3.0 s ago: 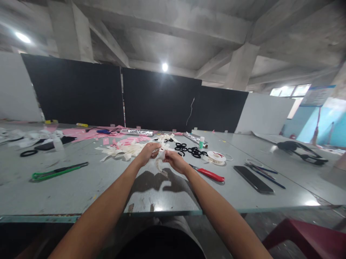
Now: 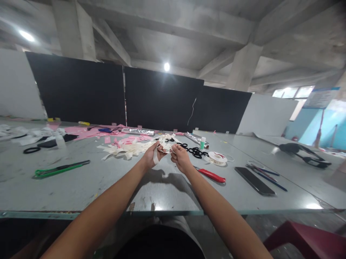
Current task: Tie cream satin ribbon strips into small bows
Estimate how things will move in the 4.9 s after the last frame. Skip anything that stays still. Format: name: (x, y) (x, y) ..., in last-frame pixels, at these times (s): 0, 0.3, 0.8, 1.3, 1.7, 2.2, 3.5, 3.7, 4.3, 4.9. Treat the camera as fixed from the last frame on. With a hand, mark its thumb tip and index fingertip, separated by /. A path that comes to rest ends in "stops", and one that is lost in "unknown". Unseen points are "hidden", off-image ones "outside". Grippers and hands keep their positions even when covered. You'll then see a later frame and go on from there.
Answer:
left hand: (160, 140)/(159, 146) (162, 143)/(163, 143) (165, 145)/(162, 141) (169, 153)/(167, 140) (165, 145)/(165, 142) (161, 144)/(162, 145) (164, 145)/(166, 146) (166, 146)/(165, 147) (167, 154)/(168, 147) (168, 153)/(169, 141)
right hand: (173, 146)/(173, 149) (172, 147)/(172, 147) (165, 152)/(164, 152) (169, 149)/(169, 151) (176, 144)/(175, 147) (177, 144)/(177, 146) (169, 147)/(168, 150) (171, 146)/(170, 149) (166, 151)/(163, 151) (169, 149)/(170, 152)

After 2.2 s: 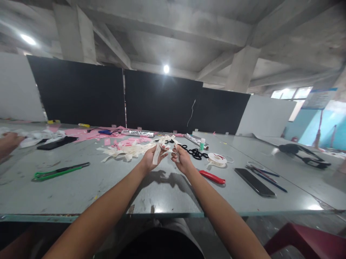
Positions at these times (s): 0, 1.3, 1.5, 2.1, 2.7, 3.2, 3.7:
left hand: (161, 145)/(161, 146) (164, 146)/(166, 147) (165, 148)/(165, 148) (166, 155)/(168, 148) (168, 155)/(169, 142) (169, 153)/(167, 146) (161, 150)/(162, 150)
right hand: (176, 145)/(176, 148) (168, 148)/(168, 151) (170, 147)/(170, 150) (165, 152)/(163, 153) (168, 150)/(169, 153) (166, 156)/(168, 158) (171, 150)/(170, 151)

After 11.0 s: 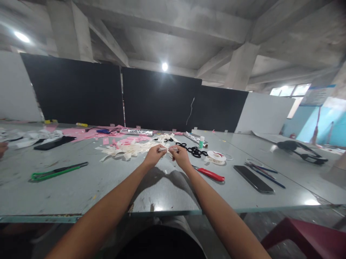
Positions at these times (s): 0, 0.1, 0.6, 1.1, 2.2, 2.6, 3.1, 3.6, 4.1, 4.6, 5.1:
left hand: (167, 151)/(166, 151) (167, 150)/(165, 151) (167, 148)/(164, 149) (164, 145)/(162, 145) (167, 149)/(163, 147) (168, 149)/(165, 149) (168, 152)/(166, 152) (168, 152)/(165, 155) (168, 152)/(165, 154) (167, 149)/(163, 152) (167, 149)/(163, 151)
right hand: (170, 149)/(168, 150) (168, 150)/(167, 150) (168, 150)/(167, 149) (167, 151)/(167, 148) (166, 151)/(168, 154) (167, 151)/(169, 154) (172, 147)/(173, 150) (176, 146)/(177, 151) (178, 145)/(179, 150) (170, 149)/(174, 145) (167, 149)/(170, 151)

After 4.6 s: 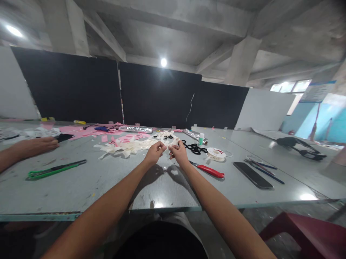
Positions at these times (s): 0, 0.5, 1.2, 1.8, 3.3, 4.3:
right hand: (169, 146)/(174, 142) (167, 146)/(170, 148) (169, 148)/(170, 153) (166, 151)/(169, 157) (166, 148)/(168, 154) (167, 148)/(169, 148)

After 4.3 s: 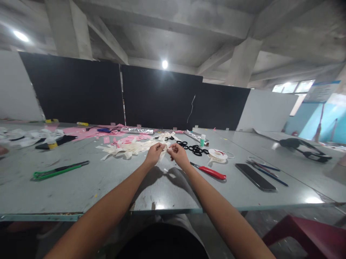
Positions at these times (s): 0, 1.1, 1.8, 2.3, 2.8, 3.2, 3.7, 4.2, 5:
left hand: (165, 145)/(164, 150) (167, 146)/(166, 150) (165, 146)/(165, 148) (165, 144)/(165, 146) (166, 145)/(166, 144) (167, 148)/(166, 143) (169, 147)/(167, 145) (165, 147)/(166, 143) (168, 146)/(168, 148)
right hand: (168, 150)/(170, 149) (171, 147)/(170, 147) (169, 147)/(167, 148) (168, 148)/(166, 148) (168, 148)/(167, 147) (170, 146)/(171, 151) (168, 148)/(167, 148) (163, 154)/(161, 146) (166, 151)/(163, 151)

